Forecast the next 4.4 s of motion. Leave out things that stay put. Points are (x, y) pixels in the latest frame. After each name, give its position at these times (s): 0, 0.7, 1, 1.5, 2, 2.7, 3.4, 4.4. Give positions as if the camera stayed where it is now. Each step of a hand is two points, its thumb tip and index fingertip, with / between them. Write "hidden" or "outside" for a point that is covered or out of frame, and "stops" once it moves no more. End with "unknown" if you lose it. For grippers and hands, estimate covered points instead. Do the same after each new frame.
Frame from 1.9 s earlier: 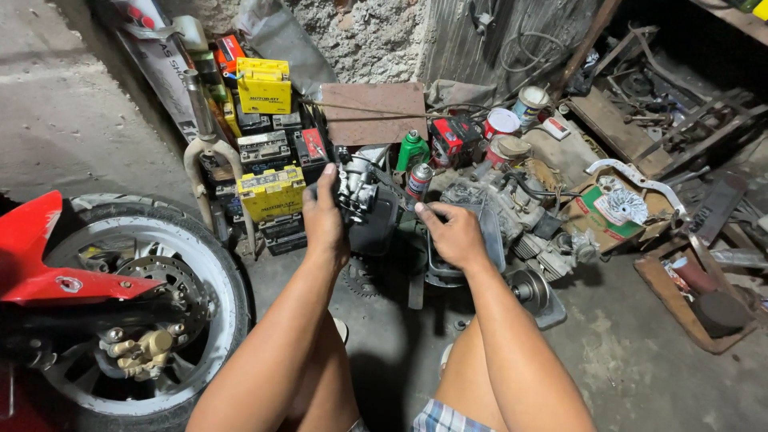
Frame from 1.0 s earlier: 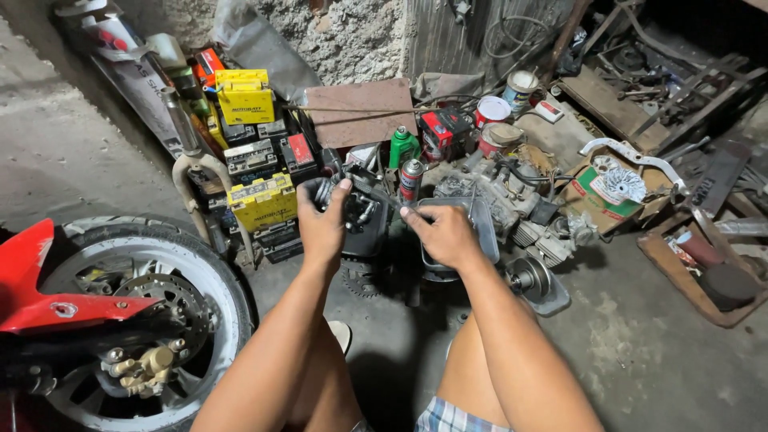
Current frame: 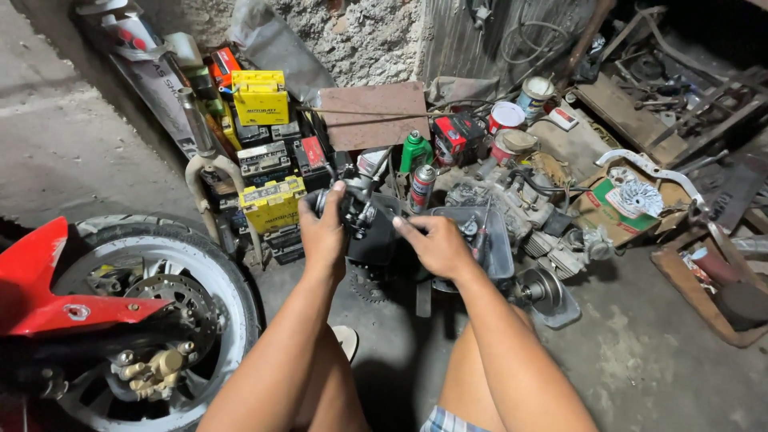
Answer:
silver metal carburetor: (349, 206) (354, 194) (357, 196) (357, 191) (359, 197) (357, 203) (350, 207) (358, 207)
green-handled cleaning brush: (394, 217) (419, 201) (407, 220) (399, 215) (401, 228) stops
right hand: (399, 222)/(398, 234) (430, 219)/(432, 214) (418, 237)/(426, 218) (406, 226)/(418, 230) (406, 238)/(415, 234) (410, 236)/(418, 228) (413, 240)/(420, 236) (413, 238)/(419, 222)

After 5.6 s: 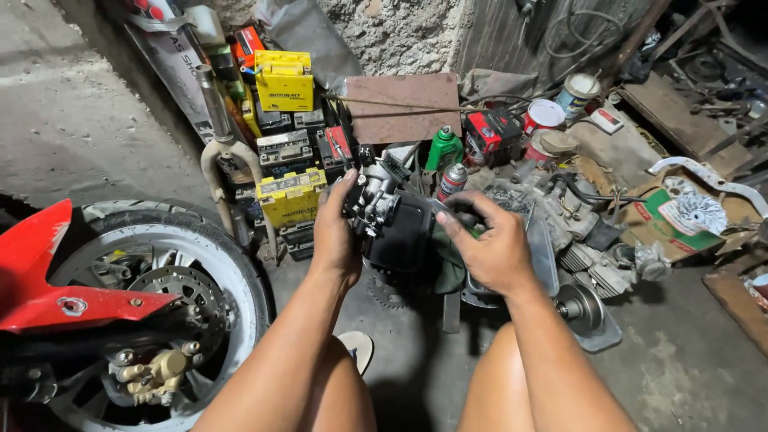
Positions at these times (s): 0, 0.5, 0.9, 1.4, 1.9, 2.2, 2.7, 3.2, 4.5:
green-handled cleaning brush: (432, 206) (426, 218) (430, 211) (430, 211) (429, 213) (431, 223) (433, 214) (425, 211) (420, 226)
left hand: (354, 168)/(351, 177) (361, 178)/(346, 185) (372, 174)/(351, 181) (370, 173)/(353, 186) (377, 176)/(354, 184) (376, 178)/(354, 185) (369, 178)/(352, 185) (353, 166)/(343, 180) (355, 175)/(330, 189)
right hand: (441, 218)/(444, 204) (445, 225)/(436, 219) (452, 231)/(443, 220) (452, 225)/(443, 217) (452, 227)/(442, 220) (451, 232)/(443, 226) (454, 226)/(446, 221) (446, 222)/(438, 214) (440, 236)/(431, 230)

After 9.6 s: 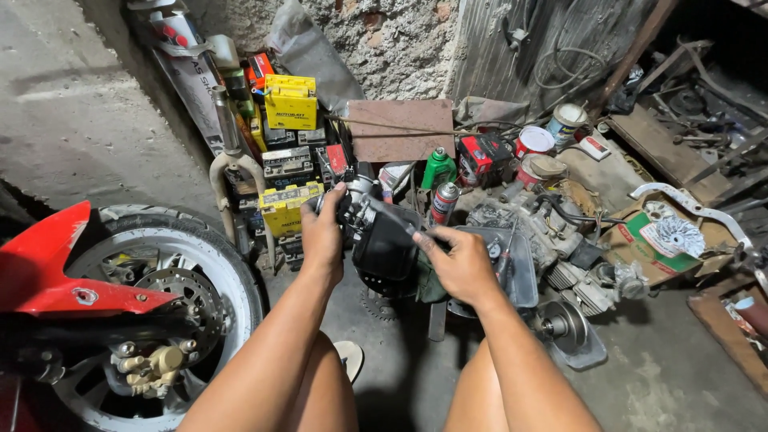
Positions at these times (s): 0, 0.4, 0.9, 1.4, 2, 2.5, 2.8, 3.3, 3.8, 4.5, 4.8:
left hand: (344, 184)/(330, 200) (350, 183)/(333, 200) (341, 191)/(326, 205) (343, 187)/(328, 203) (338, 193)/(325, 209) (346, 187)/(325, 205) (342, 192)/(326, 208) (346, 186)/(312, 209) (345, 192)/(328, 208) (338, 185)/(325, 201) (336, 183)/(327, 198)

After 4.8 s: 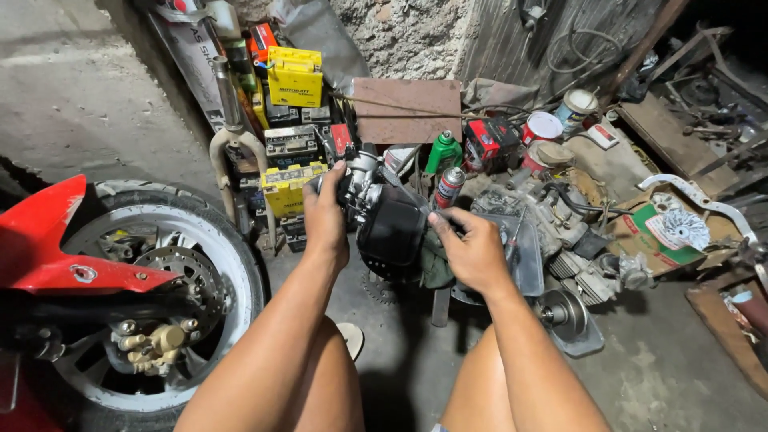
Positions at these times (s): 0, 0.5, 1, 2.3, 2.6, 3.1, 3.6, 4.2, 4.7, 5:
silver metal carburetor: (359, 186) (359, 186) (360, 186) (341, 178) (338, 177) (349, 178) (379, 181) (369, 182) (355, 179) (365, 181)
green-handled cleaning brush: (420, 206) (416, 210) (419, 211) (415, 206) (401, 217) (401, 218) (427, 218) (420, 222) (436, 225) (422, 234)
left hand: (346, 164)/(335, 179) (345, 159)/(335, 173) (345, 158)/(334, 171) (312, 162)/(310, 182) (310, 165)/(306, 184) (324, 159)/(315, 176) (361, 160)/(345, 169) (353, 155)/(339, 173) (339, 151)/(328, 170) (348, 155)/(339, 171)
right hand: (434, 215)/(428, 218) (430, 224)/(428, 225) (432, 225)/(429, 224) (430, 226)/(424, 225) (415, 231)/(413, 228) (412, 234)/(411, 229) (437, 235)/(436, 230) (433, 237)/(432, 232) (450, 239)/(452, 231) (435, 242)/(440, 241)

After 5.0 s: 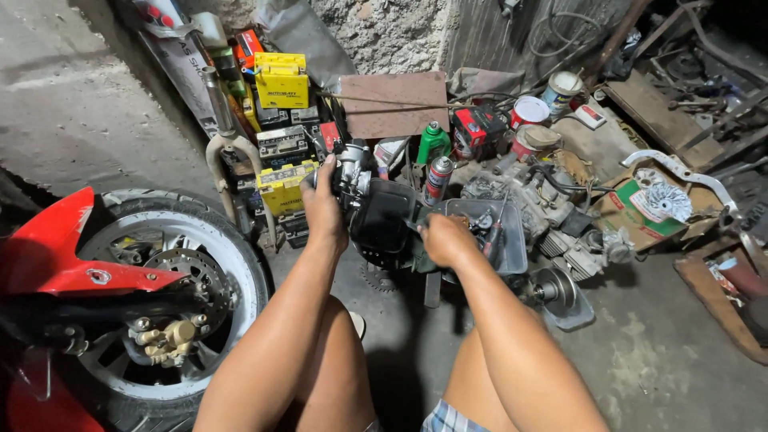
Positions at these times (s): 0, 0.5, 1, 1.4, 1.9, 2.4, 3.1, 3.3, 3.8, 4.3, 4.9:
silver metal carburetor: (350, 178) (340, 180) (342, 180) (365, 205) (339, 218) (368, 174) (365, 189) (363, 188) (361, 191) (363, 190) (354, 181)
green-handled cleaning brush: (410, 224) (409, 232) (409, 230) (409, 231) (406, 225) (419, 205) (415, 197) (405, 202) (403, 203) stops
left hand: (332, 154)/(326, 170) (321, 156)/(315, 172) (320, 157)/(318, 172) (347, 181)/(341, 191) (320, 196)/(305, 209) (357, 143)/(349, 162) (339, 171)/(329, 177) (339, 171)/(332, 176) (351, 168)/(336, 174) (358, 164)/(341, 171) (324, 166)/(317, 173)
right hand: (423, 231)/(428, 230) (422, 234)/(426, 224) (424, 231)/(431, 218) (426, 231)/(431, 217) (418, 235)/(426, 228) (427, 219)/(434, 217) (426, 210)/(423, 204) (416, 217)/(414, 208) (414, 218)/(410, 209) (415, 216)/(411, 207) (409, 214)/(407, 206)

